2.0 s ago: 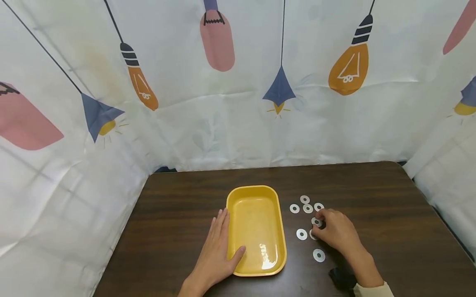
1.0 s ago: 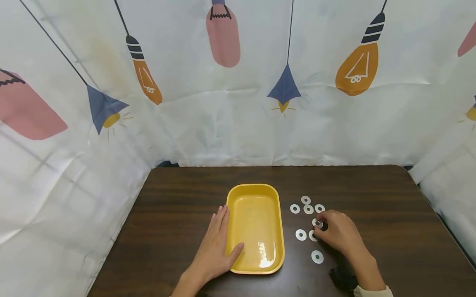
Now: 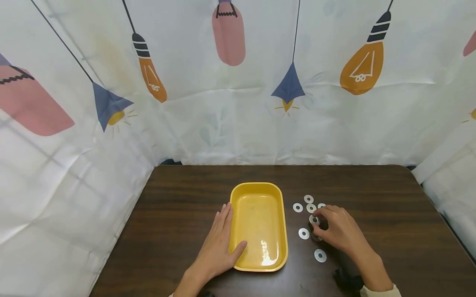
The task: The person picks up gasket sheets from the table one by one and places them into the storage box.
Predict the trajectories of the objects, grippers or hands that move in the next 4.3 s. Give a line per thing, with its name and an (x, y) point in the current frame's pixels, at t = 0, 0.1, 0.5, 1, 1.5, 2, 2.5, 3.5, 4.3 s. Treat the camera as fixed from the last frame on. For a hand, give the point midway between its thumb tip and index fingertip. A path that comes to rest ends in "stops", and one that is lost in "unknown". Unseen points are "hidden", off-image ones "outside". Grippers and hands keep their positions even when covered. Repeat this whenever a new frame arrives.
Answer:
silver ring gasket: (315, 219) (312, 219) (310, 216) (307, 214) (301, 210) (288, 205) (278, 204) (263, 204) (256, 206)
right hand: (309, 223) (308, 223) (305, 220) (302, 217) (295, 214) (284, 209) (271, 208) (256, 208) (250, 209)

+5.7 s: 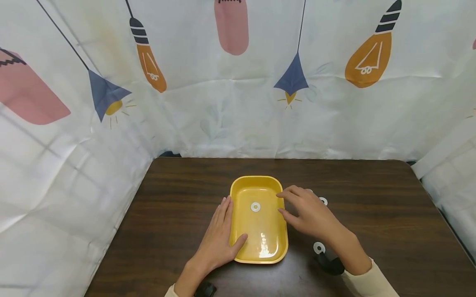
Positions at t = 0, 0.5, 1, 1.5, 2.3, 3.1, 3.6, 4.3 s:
right hand: (272, 207) (297, 219) (304, 234) (308, 244) (309, 253) (313, 254) stops

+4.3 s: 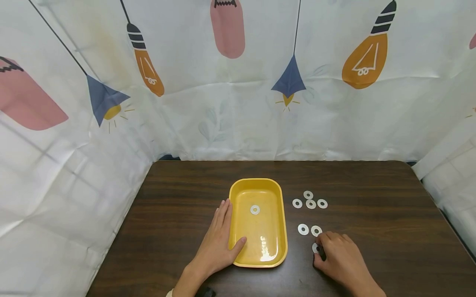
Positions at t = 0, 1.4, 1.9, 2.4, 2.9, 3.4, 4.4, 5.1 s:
silver ring gasket: (316, 248) (310, 242) (308, 236) (305, 232) (302, 227) (297, 223) (285, 214) (280, 212)
right hand: (314, 254) (305, 247) (303, 240) (300, 235) (296, 231) (291, 226) (279, 219) (274, 216)

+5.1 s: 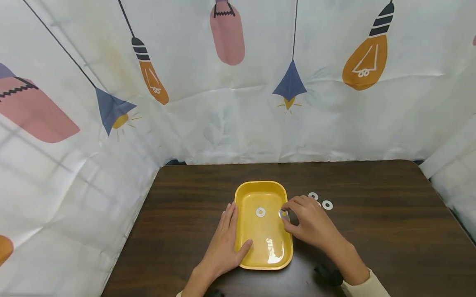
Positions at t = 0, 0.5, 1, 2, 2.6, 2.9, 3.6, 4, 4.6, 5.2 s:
silver ring gasket: (283, 214) (280, 209) (275, 206) (271, 203) (269, 203) (270, 213) stops
right hand: (277, 218) (272, 214) (268, 210) (265, 206) (261, 207) (261, 207) (273, 207) (282, 210) (294, 215) (305, 226)

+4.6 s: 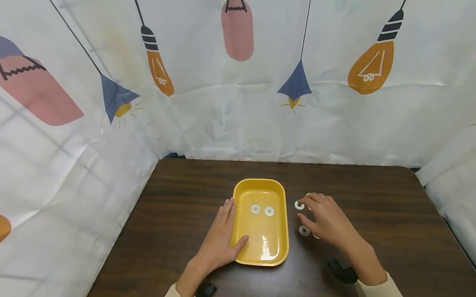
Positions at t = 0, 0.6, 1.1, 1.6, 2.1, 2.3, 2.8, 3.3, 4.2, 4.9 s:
right hand: (293, 213) (303, 224) (307, 231) (309, 235) (311, 238) (312, 238) (314, 241) (314, 241) (315, 241) (311, 237)

